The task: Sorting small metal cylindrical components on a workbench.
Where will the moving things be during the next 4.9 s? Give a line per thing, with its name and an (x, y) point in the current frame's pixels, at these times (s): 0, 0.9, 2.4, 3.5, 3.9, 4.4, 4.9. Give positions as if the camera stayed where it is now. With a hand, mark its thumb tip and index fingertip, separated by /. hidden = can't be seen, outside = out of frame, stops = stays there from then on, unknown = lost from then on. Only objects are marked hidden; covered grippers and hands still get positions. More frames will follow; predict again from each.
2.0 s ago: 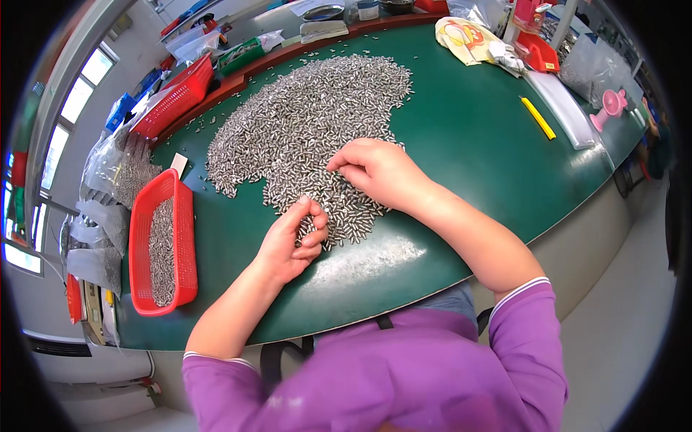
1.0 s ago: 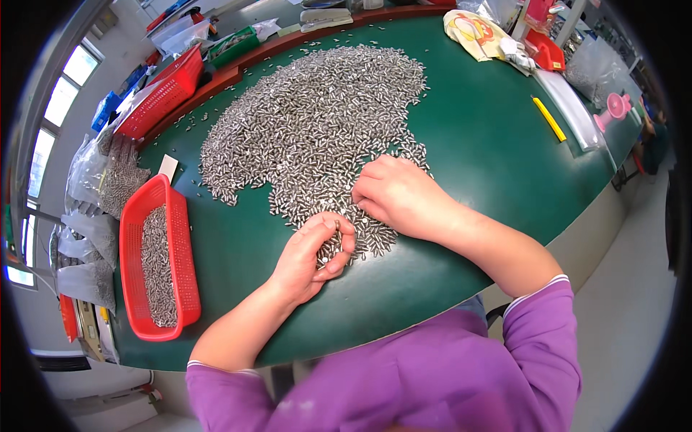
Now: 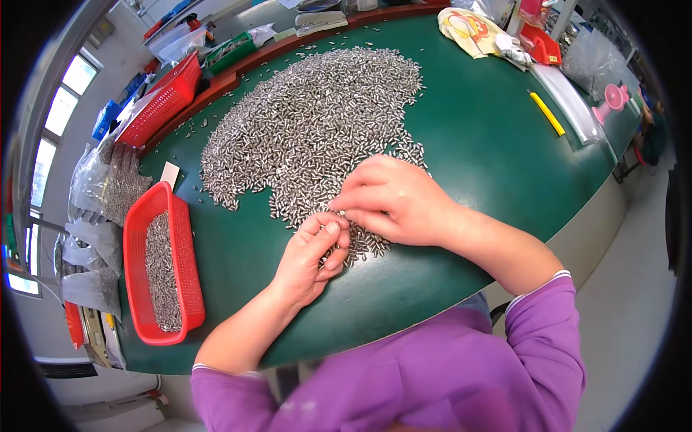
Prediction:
right hand: (353, 218)/(339, 203) (360, 208)/(356, 202) (365, 208)/(363, 199) (359, 215)/(352, 207) (359, 205)/(354, 196) (344, 218)/(329, 203) (355, 206)/(356, 199)

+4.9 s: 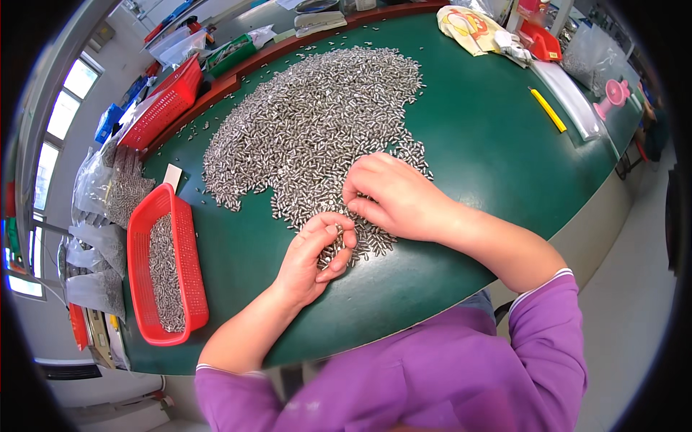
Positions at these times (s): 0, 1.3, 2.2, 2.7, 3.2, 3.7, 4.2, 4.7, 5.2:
left hand: (334, 226)/(346, 222) (335, 225)/(339, 218) (319, 215)/(338, 229) (335, 222)/(344, 221) (329, 220)/(345, 225) (328, 224)/(346, 224) (323, 217)/(342, 224) (334, 223)/(344, 219) (328, 220)/(340, 223)
right hand: (356, 206)/(357, 198) (347, 220)/(341, 212) (368, 207)/(365, 198) (344, 221)/(340, 215) (357, 206)/(353, 199) (366, 186)/(360, 181) (369, 203)/(366, 195) (344, 216)/(332, 199) (363, 214)/(357, 205)

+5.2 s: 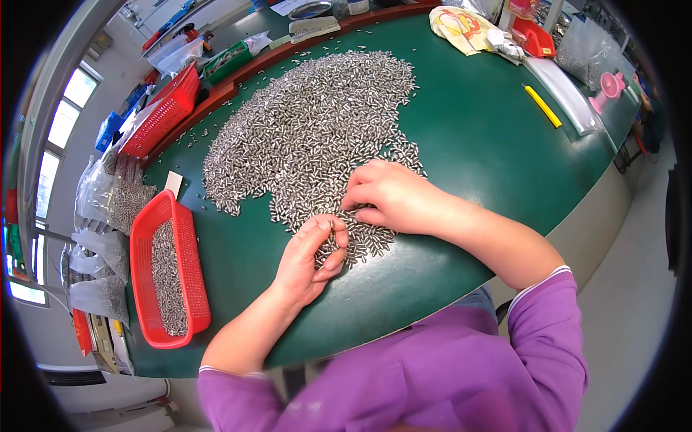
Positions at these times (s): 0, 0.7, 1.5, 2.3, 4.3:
left hand: (324, 223)/(337, 225) (337, 229)/(340, 223) (329, 225)/(341, 224) stops
right hand: (360, 215)/(353, 207) (348, 225)/(337, 218) (341, 226)/(334, 221) (347, 209)/(340, 199) (344, 204)/(342, 198)

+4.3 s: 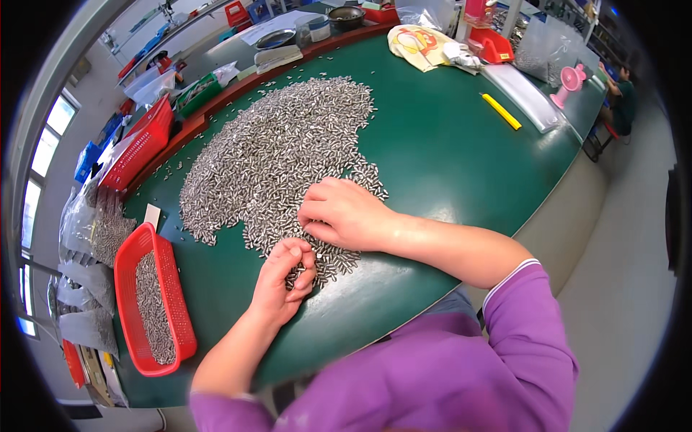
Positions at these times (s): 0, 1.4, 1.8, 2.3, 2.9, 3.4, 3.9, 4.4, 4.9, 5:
right hand: (311, 228)/(308, 222) (323, 226)/(318, 218) (305, 239)/(304, 233) (314, 230)/(302, 214) (311, 224)/(305, 217) (323, 226)/(314, 218) (313, 236)/(301, 229) (326, 234)/(316, 226) (308, 249)/(301, 242) (309, 246)/(299, 238)

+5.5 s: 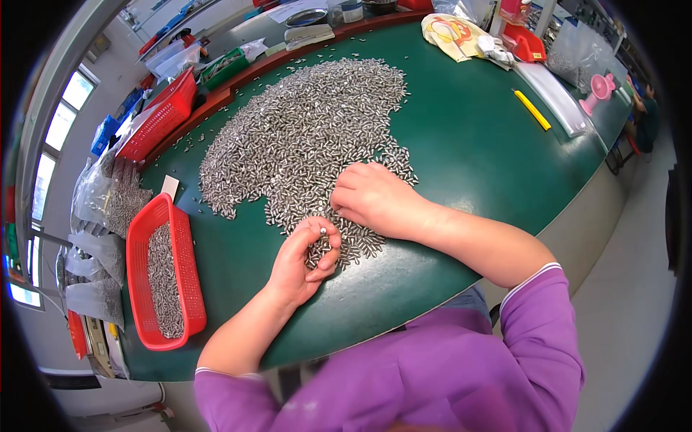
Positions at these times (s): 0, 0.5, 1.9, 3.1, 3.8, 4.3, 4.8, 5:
right hand: (344, 214)/(339, 205) (344, 216)/(333, 205) (351, 203)/(350, 197) (327, 229)/(325, 219) (353, 200)/(350, 189) (349, 208)/(347, 199) (336, 222)/(331, 212) (339, 220)/(335, 211)

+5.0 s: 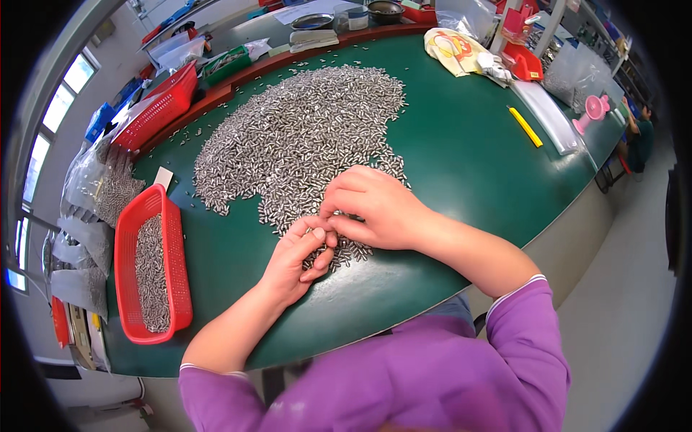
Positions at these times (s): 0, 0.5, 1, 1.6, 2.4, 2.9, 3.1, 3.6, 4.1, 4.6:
right hand: (334, 222)/(330, 214) (351, 207)/(340, 200) (346, 201)/(337, 196) (333, 211)/(329, 201) (357, 198)/(358, 191) (333, 225)/(332, 216) (333, 229)/(329, 219) (347, 214)/(343, 206) (345, 210)/(343, 203) (329, 215)/(333, 210)

